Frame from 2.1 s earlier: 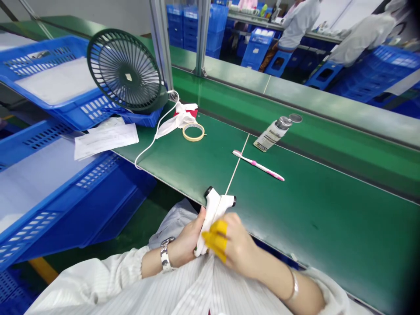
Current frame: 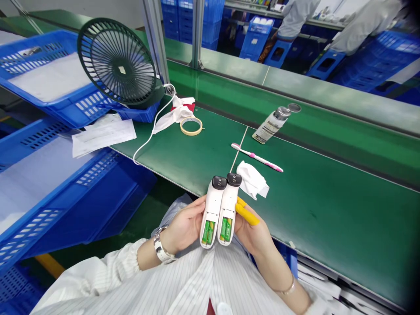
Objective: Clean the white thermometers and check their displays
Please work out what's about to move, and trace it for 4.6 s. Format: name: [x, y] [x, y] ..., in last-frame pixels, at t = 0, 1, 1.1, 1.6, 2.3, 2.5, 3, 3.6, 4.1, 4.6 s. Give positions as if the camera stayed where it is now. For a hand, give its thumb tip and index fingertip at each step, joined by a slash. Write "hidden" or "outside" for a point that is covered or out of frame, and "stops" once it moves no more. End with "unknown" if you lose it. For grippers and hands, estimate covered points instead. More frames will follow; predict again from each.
white thermometer with black tip: [212, 212] [207, 210] [207, 210] [205, 210] [206, 210] [205, 210] [201, 209] [200, 209] [204, 210] [201, 214]
white thermometer with black tip: [229, 208] [223, 208] [223, 208] [221, 209] [223, 209] [225, 209] [227, 212] [225, 211] [218, 209] [214, 212]
left hand: [208, 204]/[217, 194] [206, 199]/[214, 196] [207, 201]/[214, 196] [209, 204]/[214, 195] [204, 198]/[212, 197] [202, 198]/[210, 198] [196, 192]/[207, 195] [199, 196]/[206, 198] [216, 222]/[208, 192] [214, 231]/[200, 191]
right hand: [238, 203]/[228, 193] [232, 205]/[224, 195] [231, 205]/[223, 195] [228, 207]/[221, 196] [228, 208]/[223, 196] [231, 208]/[225, 197] [233, 209]/[225, 202] [225, 216]/[223, 199] [216, 227]/[225, 196] [217, 227]/[214, 206]

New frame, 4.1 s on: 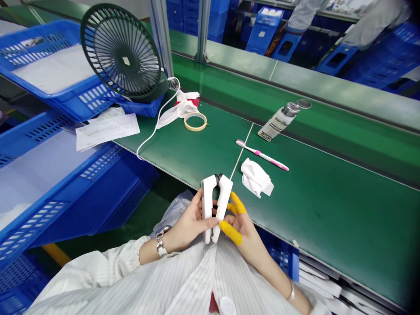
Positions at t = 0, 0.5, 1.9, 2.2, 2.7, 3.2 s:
white thermometer with black tip: [208, 207] [204, 211] [200, 213] [199, 213] [199, 212] [214, 217]
white thermometer with black tip: [222, 207] [218, 209] [217, 204] [215, 207] [216, 204] [241, 222]
crumpled white wiping cloth: [257, 178] [257, 178] [213, 209] [225, 182] [240, 164] [240, 164]
left hand: [220, 219]/[212, 189] [219, 227]/[204, 188] [213, 216]/[214, 212] [212, 214]/[215, 216] [212, 212]/[216, 216] [224, 233]/[234, 233]
right hand: [220, 224]/[229, 193] [221, 224]/[218, 203] [223, 205]/[219, 201] [228, 187]/[225, 185] [235, 205]/[234, 191] [243, 231]/[224, 218]

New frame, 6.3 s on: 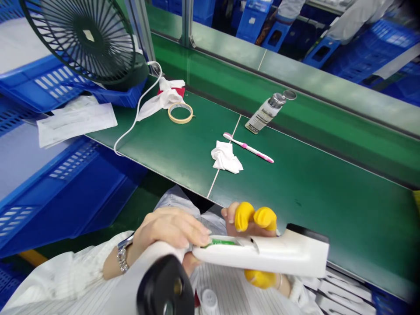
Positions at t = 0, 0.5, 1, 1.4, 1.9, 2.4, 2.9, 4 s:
white thermometer with black tip: [161, 282] [162, 296] [170, 277] [172, 279] [157, 277] [175, 264] [197, 207] [196, 207]
white thermometer with black tip: [269, 253] [291, 287] [276, 256] [288, 272] [275, 262] [270, 261] [254, 219] [239, 217]
left hand: [207, 263]/[190, 248] [204, 287]/[199, 286] [205, 257]/[200, 244] [215, 267]/[208, 252] [211, 261]/[202, 244] [206, 255]/[205, 238] [204, 218]/[208, 197] [198, 210]/[209, 198]
right hand: [251, 285]/[262, 231] [247, 218]/[235, 207] [252, 229]/[239, 212] [259, 238]/[248, 217] [249, 282]/[263, 247] [239, 272]/[257, 254] [272, 218]/[252, 202] [261, 201]/[222, 202]

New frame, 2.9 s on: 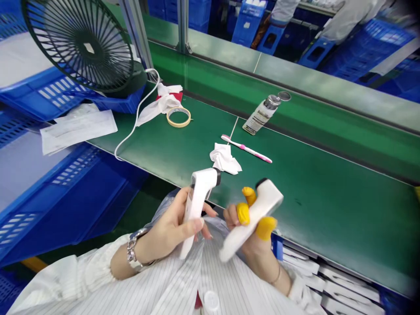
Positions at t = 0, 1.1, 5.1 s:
white thermometer with black tip: [252, 219] [238, 217] hidden
left hand: [202, 219]/[206, 199] [197, 211]/[208, 200] unknown
right hand: [269, 218]/[250, 202] [258, 201]/[221, 203] unknown

